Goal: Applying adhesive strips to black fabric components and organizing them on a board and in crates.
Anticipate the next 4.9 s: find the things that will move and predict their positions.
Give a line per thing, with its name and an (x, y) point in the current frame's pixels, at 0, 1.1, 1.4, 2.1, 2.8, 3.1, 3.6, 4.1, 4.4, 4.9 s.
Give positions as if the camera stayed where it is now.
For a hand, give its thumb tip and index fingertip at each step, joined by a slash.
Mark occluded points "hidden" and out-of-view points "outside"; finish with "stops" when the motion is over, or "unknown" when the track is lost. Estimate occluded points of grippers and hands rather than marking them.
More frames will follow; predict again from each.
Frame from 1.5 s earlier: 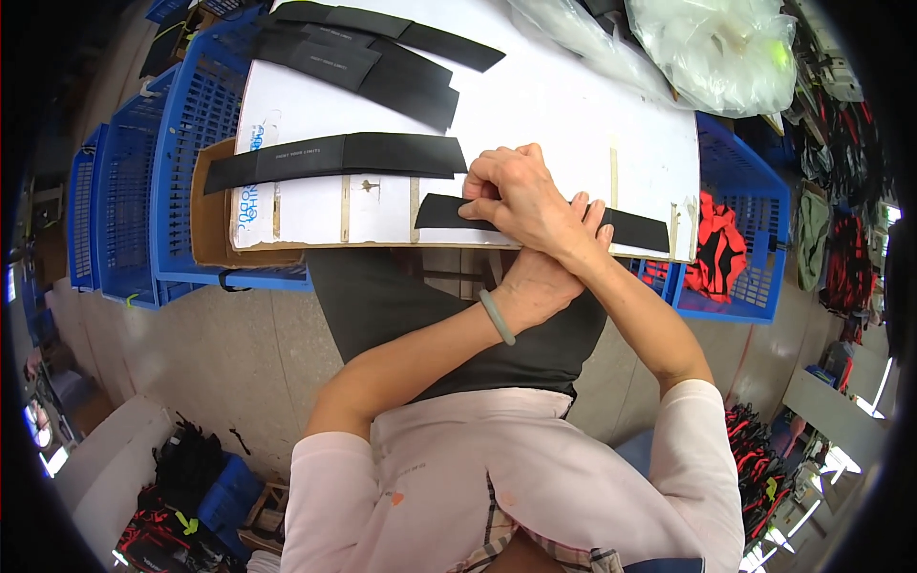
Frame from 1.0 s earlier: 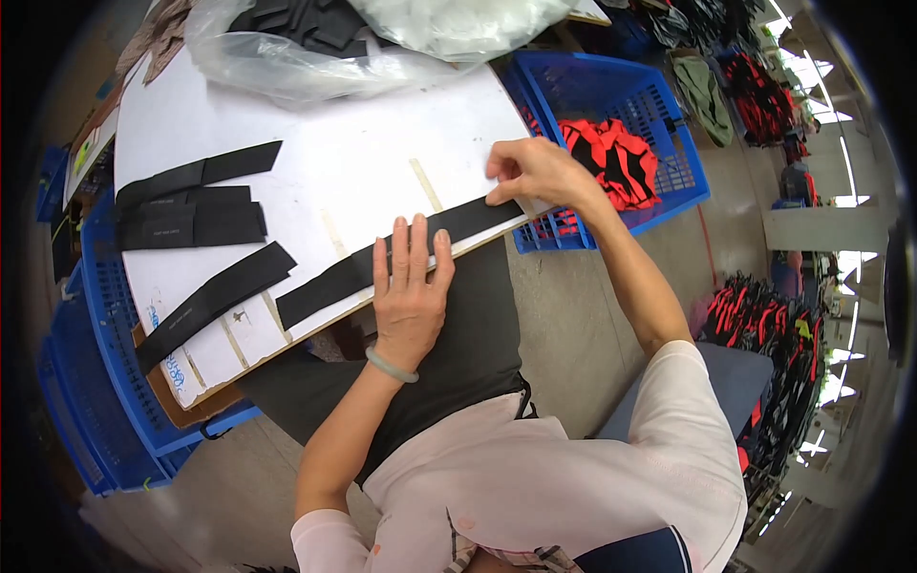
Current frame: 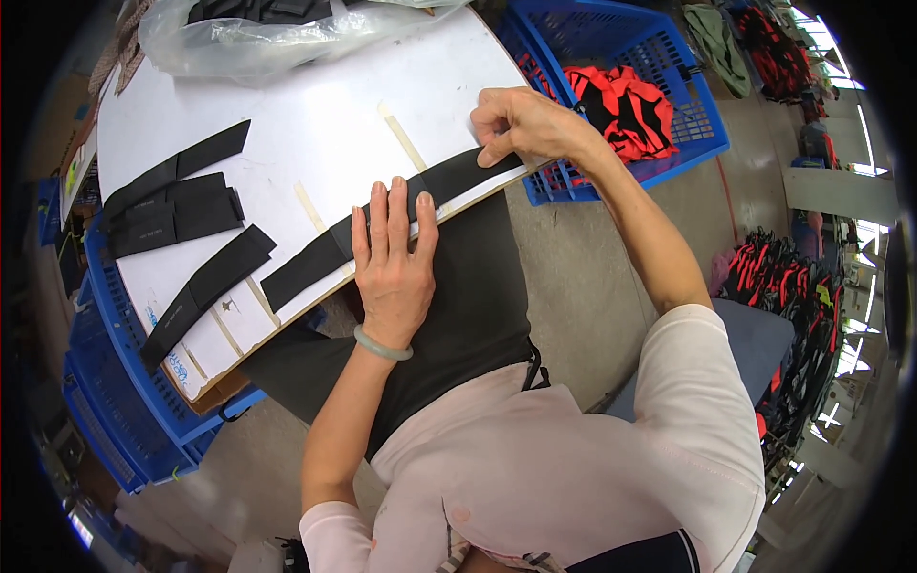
black fabric strip: (387, 218) (388, 216) (397, 214) (386, 215) (205, 286) (207, 283) (192, 282) stops
black fabric strip: (175, 221) (175, 221) (175, 221) (175, 221) (175, 221) (158, 214) (172, 287) (201, 254) (195, 234) (218, 224)
right hand: (489, 164)/(503, 147) (473, 156)/(483, 138) (339, 250)/(328, 235) (329, 249)/(327, 234) (169, 236)/(164, 212) (165, 217)/(172, 201) (241, 276)/(263, 256) (277, 252)/(282, 226) (268, 259)/(263, 202) (287, 237)/(292, 199)

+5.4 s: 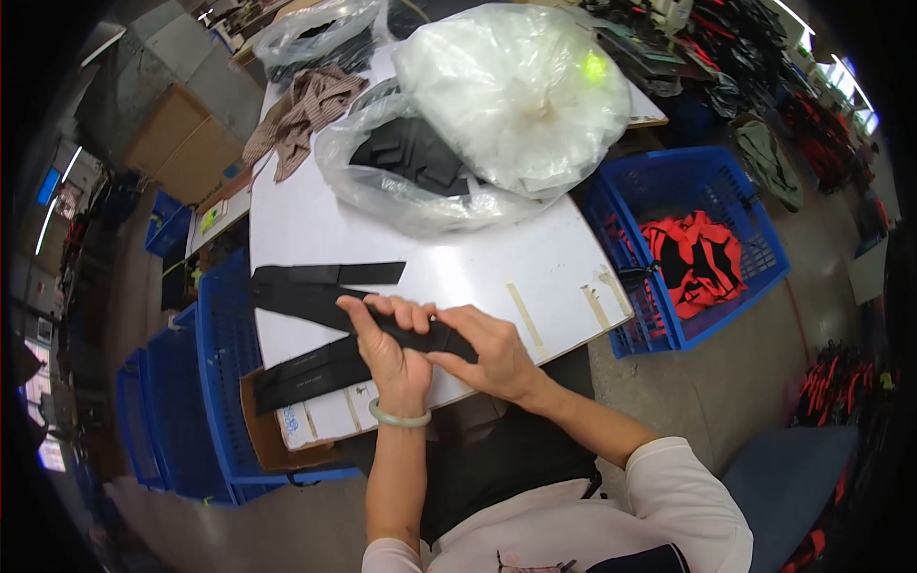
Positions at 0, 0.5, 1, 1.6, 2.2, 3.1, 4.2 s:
black fabric strip: (384, 321) (384, 312) (400, 338) (388, 352) (417, 355) (403, 347) (402, 360)
translucent white plastic strip: hidden hidden hidden hidden (544, 199) (434, 352) (455, 373)
left hand: (337, 304)/(383, 312) (340, 282)/(380, 299) (359, 298)/(394, 320) (353, 316)/(384, 341) (404, 319)/(420, 329) (448, 355)/(437, 337) (325, 332)/(363, 344)
right hand: (438, 355)/(443, 316) (445, 347)/(449, 321) (545, 139)/(543, 128) (523, 154)/(527, 160) (554, 221)/(564, 234) (455, 376)/(463, 349) (455, 382)/(472, 370)

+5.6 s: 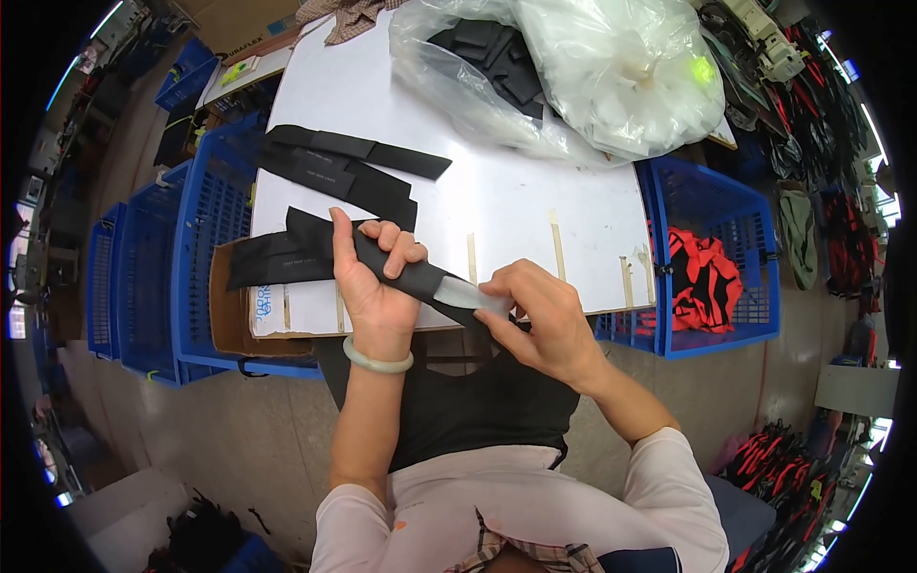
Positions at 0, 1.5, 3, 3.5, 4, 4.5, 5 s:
black fabric strip: (401, 269) (405, 263) (515, 299) stops
left hand: (329, 215)/(364, 239) (412, 251)/(482, 229) (523, 331)/(547, 292) (532, 328)/(548, 289) stops
right hand: (481, 312)/(494, 294) (481, 297)/(482, 282) (570, 321)/(565, 293) (578, 314)/(567, 292) stops

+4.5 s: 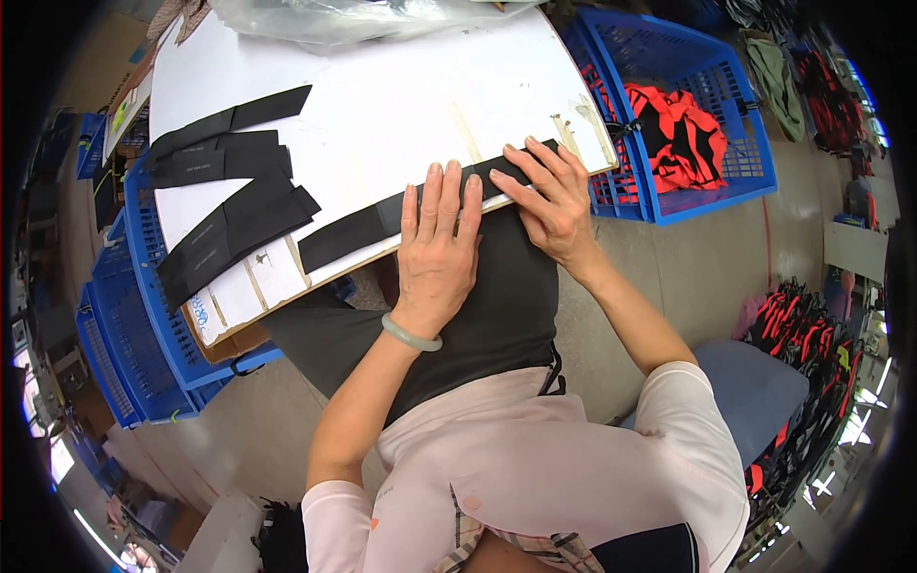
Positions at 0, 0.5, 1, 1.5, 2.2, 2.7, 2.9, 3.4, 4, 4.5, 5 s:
black fabric strip: (430, 201) (429, 199) (424, 205) (439, 203) (418, 231) (225, 235) (228, 227) (218, 233) stops
black fabric strip: (222, 163) (222, 163) (222, 163) (222, 163) (222, 163) (222, 163) (213, 149) (191, 203) (225, 243) (245, 219) (253, 182)
left hand: (471, 235)/(477, 179) (467, 232)/(475, 178) (477, 217)/(475, 176) (475, 231)/(475, 187) (479, 252)/(487, 216) (243, 248)/(239, 225) (257, 235)/(247, 214) (182, 245)/(177, 212) (194, 240)/(222, 186) (198, 199)/(238, 196) (210, 171)/(257, 143)
right hand: (525, 194)/(497, 177) (525, 192)/(497, 175) (369, 237)/(357, 218) (343, 249)/(340, 233) (422, 155)/(425, 154) (231, 165)/(231, 149) (232, 161)/(223, 142) (232, 185)/(232, 169) (314, 238)/(334, 227) (330, 210)/(338, 199) (333, 214)/(340, 169)

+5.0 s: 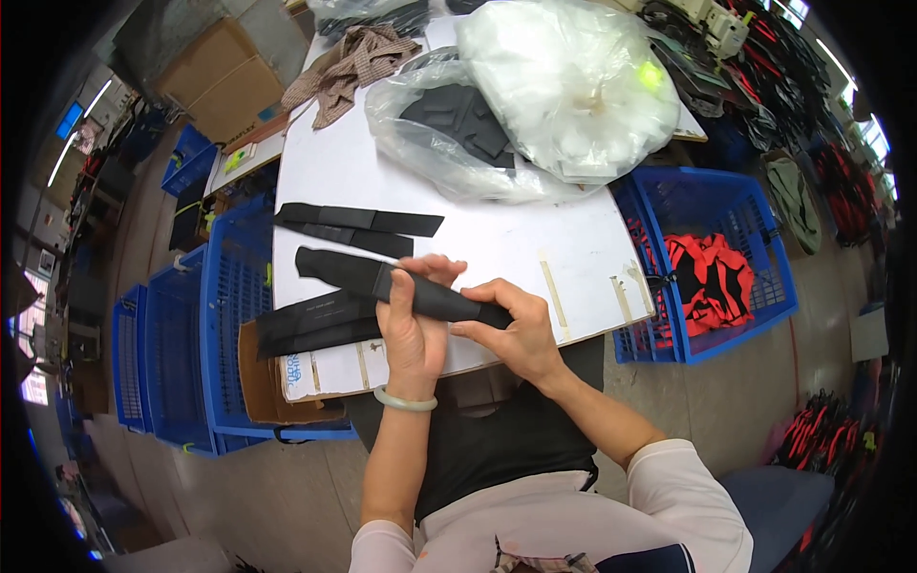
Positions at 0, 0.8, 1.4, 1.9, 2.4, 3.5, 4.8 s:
black fabric strip: (413, 291) (403, 318) (428, 321) (411, 301) (404, 304) (394, 329) (386, 328)
translucent white plastic strip: hidden hidden (609, 171) (475, 306) (463, 312) (468, 348) hidden
left hand: (394, 273)/(423, 265) (365, 273)/(394, 302) (415, 280)/(429, 308) (475, 317)/(470, 284) (472, 311)/(469, 307) (349, 293)/(386, 315) (335, 295)/(368, 312)
right hand: (459, 329)/(469, 299) (566, 156)/(574, 156) (606, 152)/(614, 156) (495, 304)/(493, 308) (479, 336)/(490, 322) (460, 358)/(477, 338) (446, 373)/(432, 346)

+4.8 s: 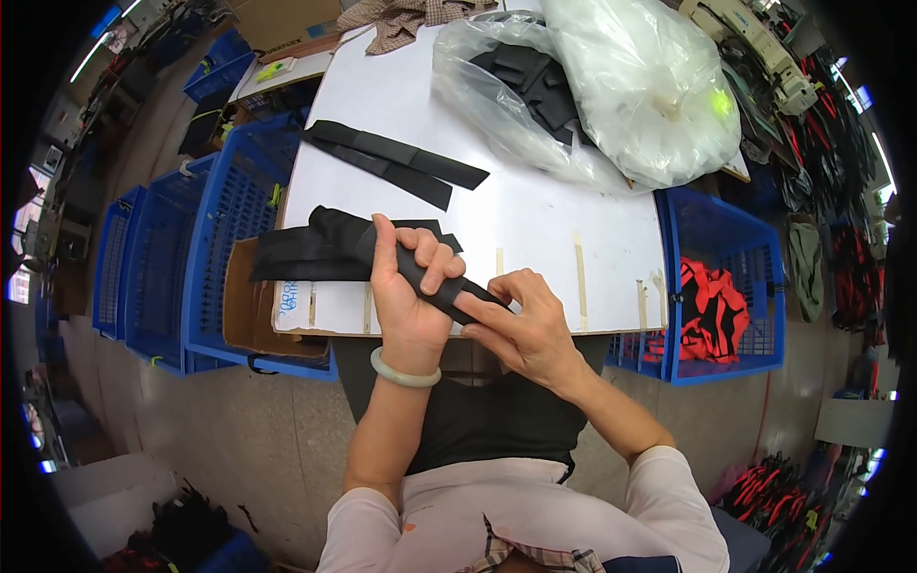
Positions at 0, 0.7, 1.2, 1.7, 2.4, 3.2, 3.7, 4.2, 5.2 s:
black fabric strip: (418, 269) (449, 268) (536, 316) (540, 313) (542, 312) (536, 313) (531, 312) (539, 312) (529, 312)
left hand: (369, 220)/(405, 247) (459, 250)/(492, 245) (538, 362)/(562, 317) (543, 342)/(564, 310) (547, 338)/(568, 308) (552, 335)/(572, 308) (552, 333)/(572, 308) (548, 336)/(570, 310) (568, 332)/(571, 296)
right hand: (469, 333)/(464, 301) (523, 309)/(525, 306) (577, 345)/(584, 311) (584, 348)/(587, 313) (588, 338)/(583, 312) (590, 335)/(583, 311) (590, 335)/(582, 311) (617, 314)/(623, 292) (485, 336)/(464, 314)

